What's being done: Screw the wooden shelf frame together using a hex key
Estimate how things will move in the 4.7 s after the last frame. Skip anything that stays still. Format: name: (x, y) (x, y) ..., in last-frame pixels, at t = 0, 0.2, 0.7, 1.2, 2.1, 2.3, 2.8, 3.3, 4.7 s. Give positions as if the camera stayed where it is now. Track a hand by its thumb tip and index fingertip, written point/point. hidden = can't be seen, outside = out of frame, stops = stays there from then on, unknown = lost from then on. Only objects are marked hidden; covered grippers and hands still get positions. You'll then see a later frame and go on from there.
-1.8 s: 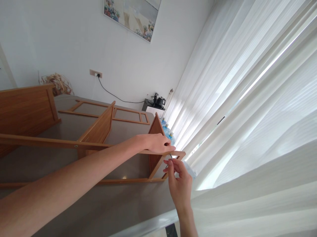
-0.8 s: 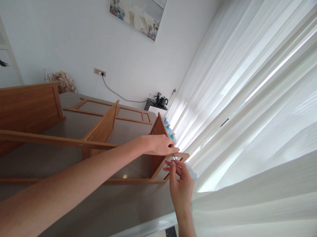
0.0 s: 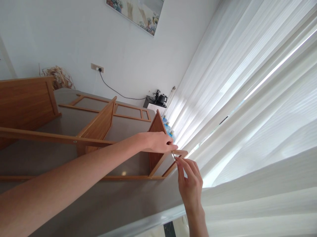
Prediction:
left hand: (179, 148)/(168, 151) (179, 148)/(169, 151) (180, 149)/(167, 151) (172, 145)/(166, 151) (169, 156)/(170, 153) (169, 154)/(170, 152) (167, 151)/(171, 152) (170, 152)/(173, 150) (170, 151)/(171, 148)
right hand: (179, 165)/(175, 159) (178, 164)/(175, 158) (179, 164)/(176, 158) (178, 159)/(173, 150) (178, 156)/(173, 150) (179, 156)/(174, 151) (182, 164)/(179, 158) (181, 165)/(178, 159) (179, 162)/(175, 158)

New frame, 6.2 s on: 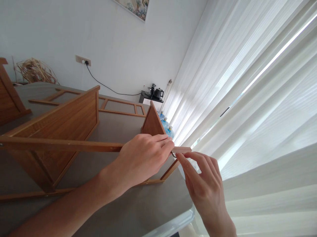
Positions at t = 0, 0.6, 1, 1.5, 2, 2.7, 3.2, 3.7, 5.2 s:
left hand: (166, 148)/(167, 148) (167, 149)/(171, 144) (167, 149)/(171, 144) (166, 149)/(171, 144) (167, 149)/(170, 147) (167, 149)/(172, 145) stops
right hand: (191, 164)/(178, 155) (182, 165)/(177, 159) (187, 165)/(177, 156) (192, 162)/(179, 155) (188, 163)/(179, 154) (188, 161)/(179, 154) (185, 164)/(176, 156) stops

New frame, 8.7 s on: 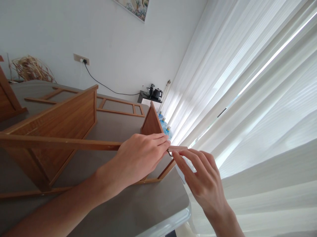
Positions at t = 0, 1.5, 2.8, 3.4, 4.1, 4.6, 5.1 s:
right hand: (185, 161)/(174, 154) (179, 164)/(173, 157) (183, 164)/(173, 157) (185, 162)/(174, 153) (180, 163)/(173, 156) (178, 165)/(172, 159) (183, 163)/(173, 154)

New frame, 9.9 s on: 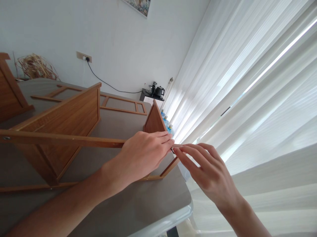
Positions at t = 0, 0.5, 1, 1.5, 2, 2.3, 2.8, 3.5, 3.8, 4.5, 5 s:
right hand: (186, 158)/(177, 151) (188, 161)/(178, 154) (190, 161)/(181, 153) (188, 157)/(179, 149) (189, 155)/(179, 151) (188, 156)/(178, 151) (191, 155)/(178, 151) (191, 159)/(178, 150) (189, 159)/(179, 152) (191, 161)/(180, 152) (195, 159)/(179, 152)

